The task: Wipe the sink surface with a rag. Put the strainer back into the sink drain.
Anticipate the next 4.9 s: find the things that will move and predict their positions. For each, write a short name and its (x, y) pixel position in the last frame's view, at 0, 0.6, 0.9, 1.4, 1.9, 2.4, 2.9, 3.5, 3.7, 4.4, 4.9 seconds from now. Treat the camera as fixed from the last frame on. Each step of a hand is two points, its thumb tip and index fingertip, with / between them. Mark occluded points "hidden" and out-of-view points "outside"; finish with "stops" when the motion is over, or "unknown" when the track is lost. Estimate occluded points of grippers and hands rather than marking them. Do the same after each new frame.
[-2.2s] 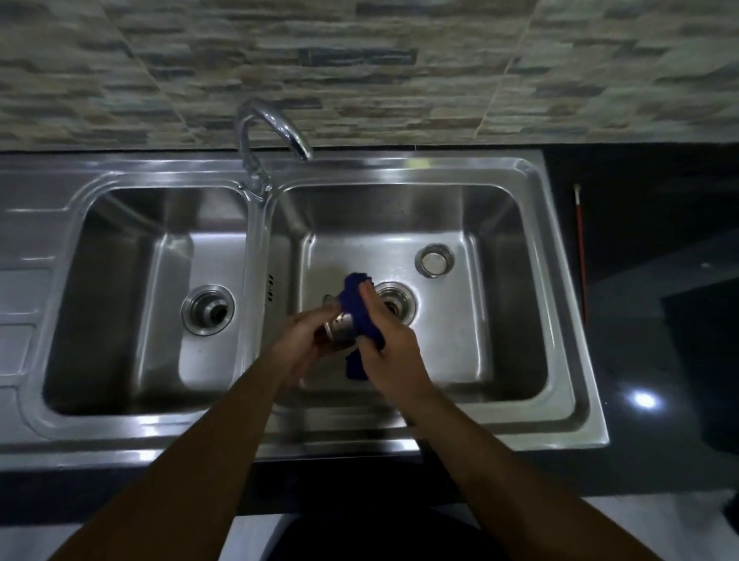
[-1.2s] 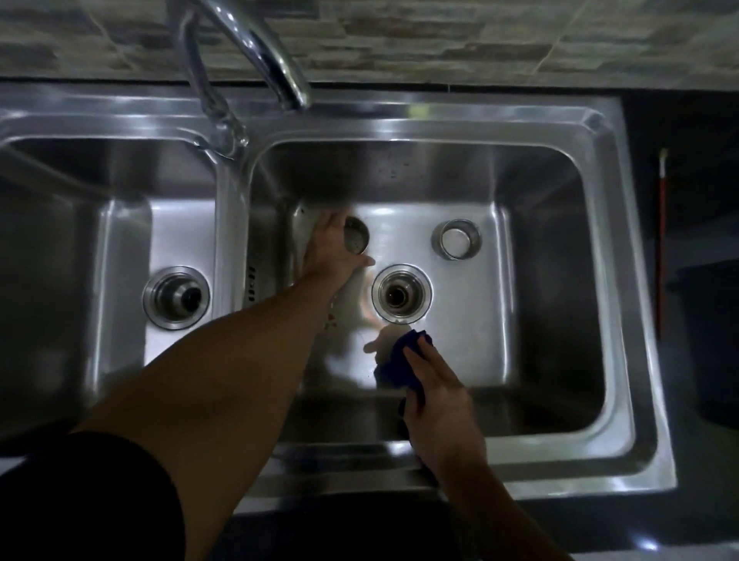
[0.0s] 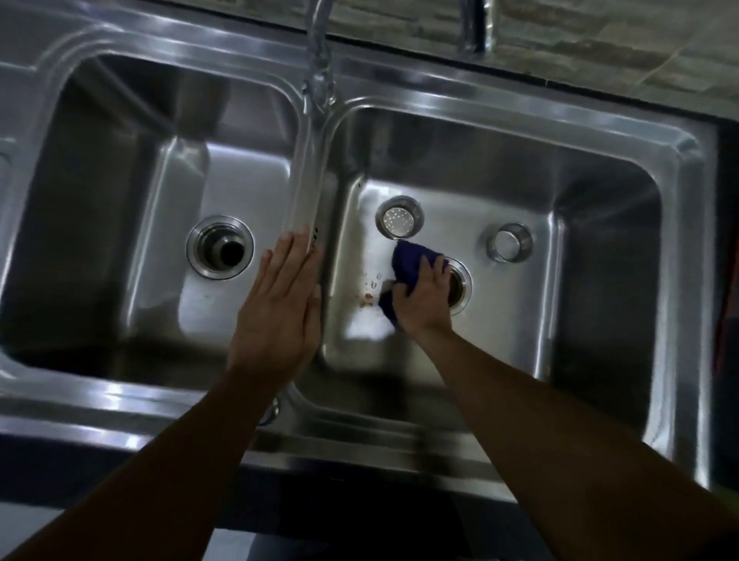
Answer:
blue rag: (408, 268) (334, 296) (460, 365) (340, 323) (461, 333) (359, 310) (454, 338) (445, 336) (453, 363) (659, 414) (732, 436)
left hand: (315, 286)/(316, 243) (312, 284)/(316, 245) (314, 287)/(313, 243) (311, 285)/(313, 240) (312, 285)/(312, 243) (311, 287)/(313, 245) (313, 290)/(314, 253) (372, 332)/(382, 295) (449, 403)/(457, 327) (691, 444)/(674, 436) outside
right hand: (404, 286)/(427, 263) (343, 337)/(327, 301) (471, 382)/(440, 368) (346, 351)/(330, 316) (470, 361)/(466, 327) (370, 340)/(358, 308) (481, 377)/(460, 340) (456, 377)/(467, 333) (458, 400)/(465, 369) outside/(717, 437) outside

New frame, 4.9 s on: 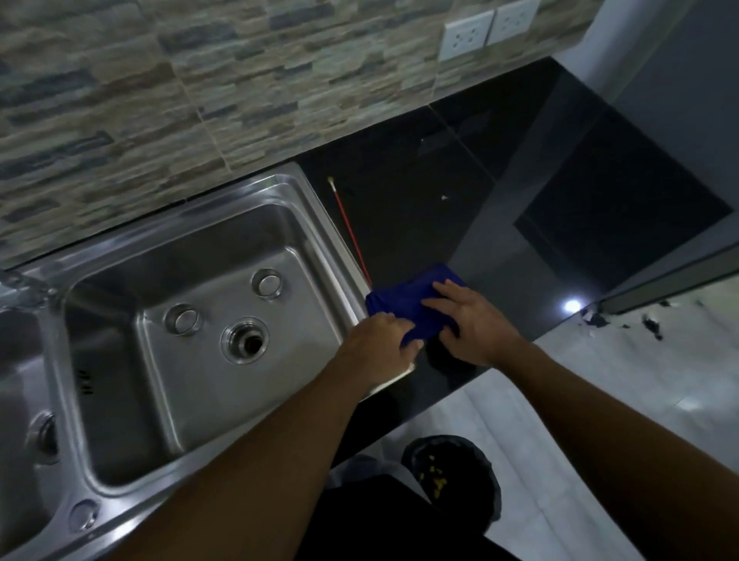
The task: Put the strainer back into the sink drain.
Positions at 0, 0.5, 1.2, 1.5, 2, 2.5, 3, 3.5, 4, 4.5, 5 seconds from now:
blue rag: (413, 304) (433, 302) stops
metal strainer basket: (267, 283) (267, 283) (267, 283) (267, 283) (267, 283) (266, 281) (241, 333) (242, 340) (240, 340) hidden hidden
left hand: (417, 341)/(409, 323) (412, 333)/(404, 290) (296, 336)/(282, 299) (165, 364)/(148, 331) (103, 382)/(79, 357) (98, 375)/(82, 353) stops
right hand: (444, 330)/(425, 297) (426, 311)/(432, 275) (346, 330)/(348, 288) (277, 337)/(270, 295) (251, 322)/(240, 286) (245, 293)/(257, 263) (227, 354)/(227, 318) (230, 359)/(236, 326) (230, 359)/(237, 328) (169, 340)/(169, 298) (169, 344)/(165, 304)

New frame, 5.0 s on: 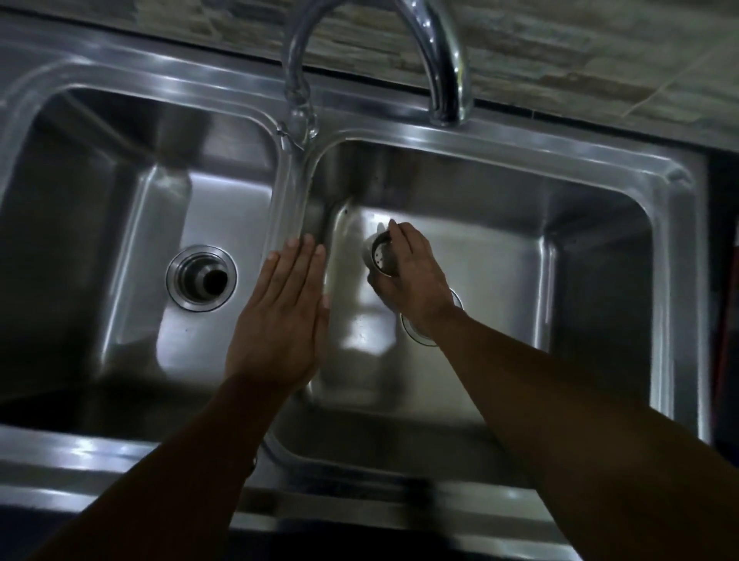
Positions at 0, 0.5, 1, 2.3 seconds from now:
metal strainer basket: (387, 253) (396, 312) (238, 244) (210, 277)
left hand: (322, 295)/(315, 249) (288, 316)/(291, 254) outside outside
right hand: (373, 275)/(396, 223) (356, 353)/(403, 279) (182, 291)/(200, 203) (180, 310)/(188, 252)

